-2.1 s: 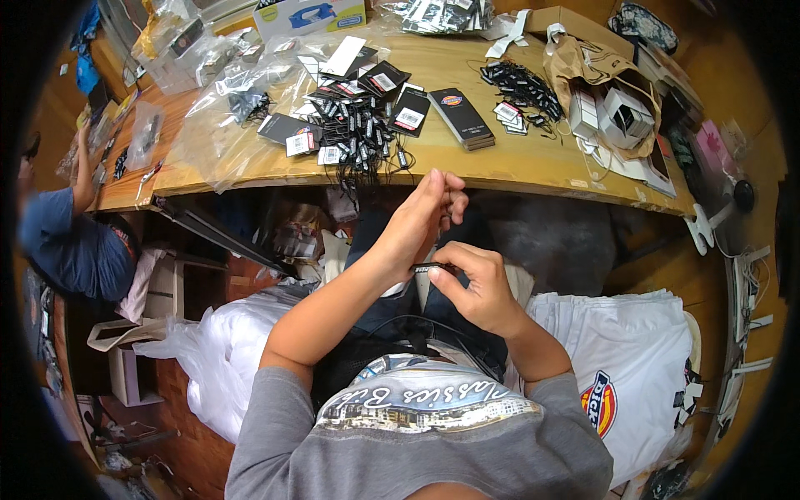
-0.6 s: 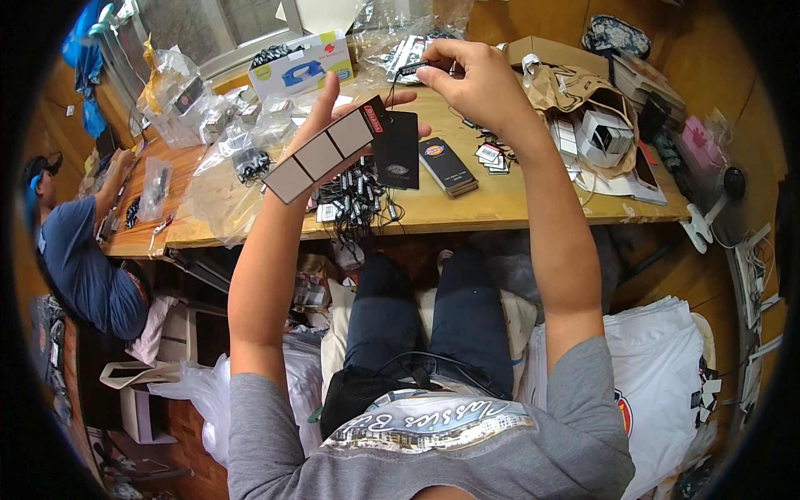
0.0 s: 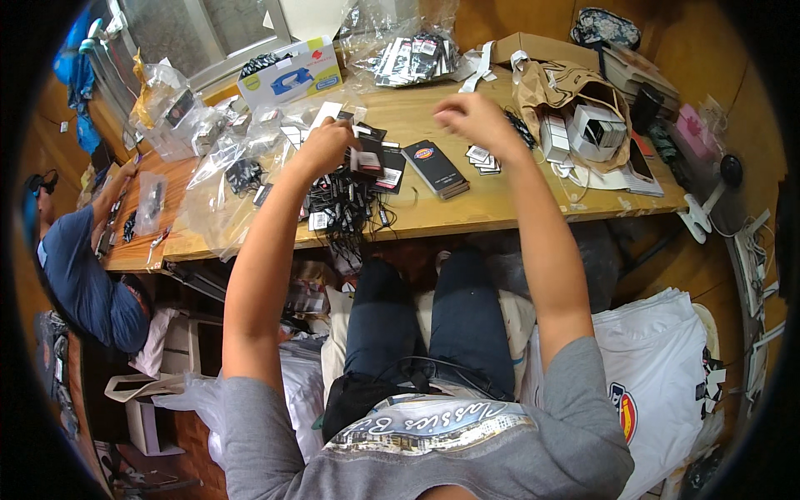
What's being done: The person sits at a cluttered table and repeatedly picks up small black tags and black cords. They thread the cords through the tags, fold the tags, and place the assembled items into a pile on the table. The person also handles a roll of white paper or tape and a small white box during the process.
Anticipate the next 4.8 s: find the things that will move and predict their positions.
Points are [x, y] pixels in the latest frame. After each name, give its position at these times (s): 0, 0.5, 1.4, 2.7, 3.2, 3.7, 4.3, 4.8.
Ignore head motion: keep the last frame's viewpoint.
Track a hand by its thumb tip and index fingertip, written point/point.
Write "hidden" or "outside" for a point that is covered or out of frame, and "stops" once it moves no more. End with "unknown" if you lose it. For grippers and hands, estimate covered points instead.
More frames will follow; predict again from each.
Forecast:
black Dickies logo tag: [434, 166] [434, 166] [434, 166] [432, 164] [417, 206] [430, 211] [452, 211] [435, 221]
small red and white barcode tag: hidden hidden hidden [478, 157] [481, 158] [479, 157] [448, 185] [434, 197]
left hand: [343, 144]/[362, 142] [438, 171]/[414, 143] [441, 128]/[435, 127] [383, 164]/[401, 157] [401, 180]/[416, 172] [417, 184]/[433, 179] [440, 179]/[449, 170] [430, 193]/[440, 183]
right hand: [435, 124]/[435, 120] [486, 149]/[494, 141] [560, 138]/[557, 136] [458, 193]/[446, 177] [481, 161]/[487, 148] [479, 162]/[481, 149] [457, 141]/[457, 139] [502, 113]/[500, 112]

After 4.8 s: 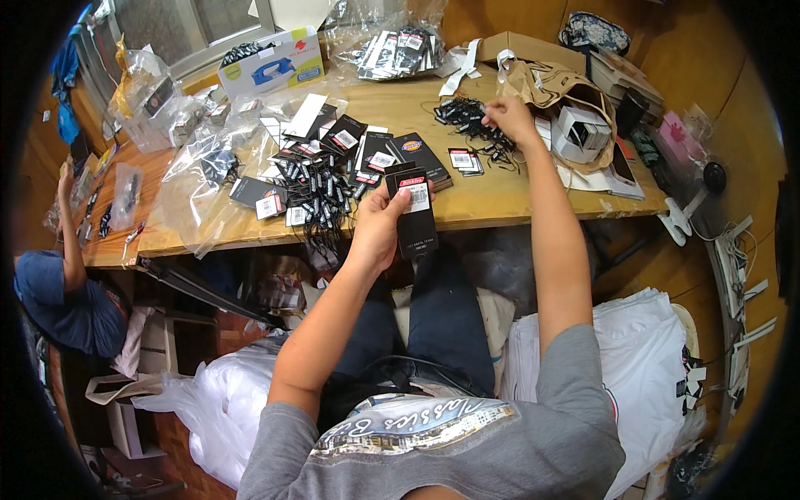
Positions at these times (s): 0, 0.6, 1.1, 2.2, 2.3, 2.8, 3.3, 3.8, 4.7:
black Dickies logo tag: [415, 219] [432, 206] [394, 286] [369, 259] [369, 259] [387, 267] [394, 265] [400, 264] [419, 265]
long white label strip: hidden hidden hidden hidden hidden hidden [371, 255] [385, 261] [412, 264]
small red and white barcode tag: [415, 194] [436, 208] [398, 271] [390, 262] [390, 263] [395, 266] [412, 265] [417, 259] [429, 261]
black cord with plastic seal: [489, 122] [455, 180] [455, 221] [402, 250] [403, 250] [409, 255] [416, 260] [419, 262] [423, 272]
left hand: [411, 190]/[421, 180] [430, 207]/[437, 200] [393, 265]/[403, 258] [383, 263]/[379, 251] [383, 264]/[379, 250] [390, 273]/[390, 254] [378, 272]/[376, 251] [389, 281]/[390, 253] [389, 285]/[405, 260]
right hand: [485, 110]/[483, 109] [461, 183]/[453, 176] [487, 203]/[487, 202] [404, 258]/[405, 257] [404, 257]/[405, 257] [407, 261]/[410, 262] [415, 265]/[416, 260] [415, 266]/[419, 263] [414, 276]/[426, 275]

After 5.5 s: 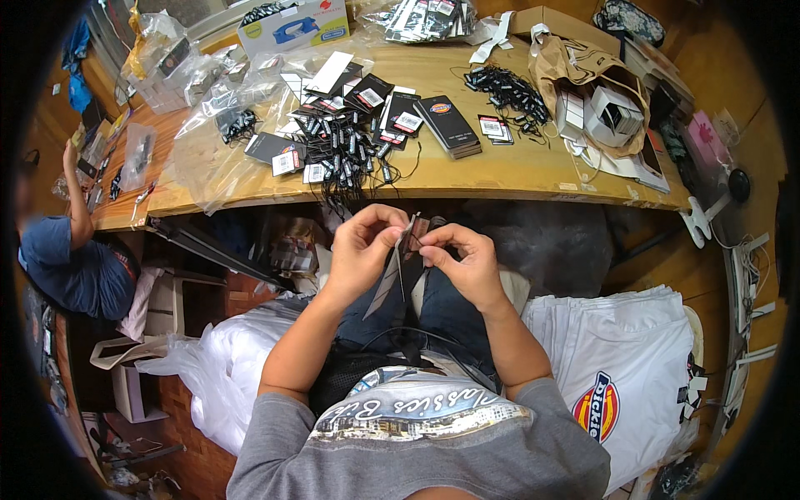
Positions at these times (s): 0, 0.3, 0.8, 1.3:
black Dickies logo tag: [402, 260] [391, 257] [420, 265] [431, 257]
long white label strip: [386, 280] [379, 269] [416, 265] [427, 257]
small red and white barcode tag: [416, 235] [401, 247] [424, 261] [435, 257]
black cord with plastic seal: [418, 246] [427, 255] [415, 247] [437, 258]
left hand: [403, 229]/[402, 225] [382, 233]/[381, 230] [399, 242]/[398, 236] [391, 227]/[404, 217]
right hand: [423, 250]/[425, 243] [447, 258]/[440, 247] [437, 257]/[422, 242] [450, 259]/[450, 251]

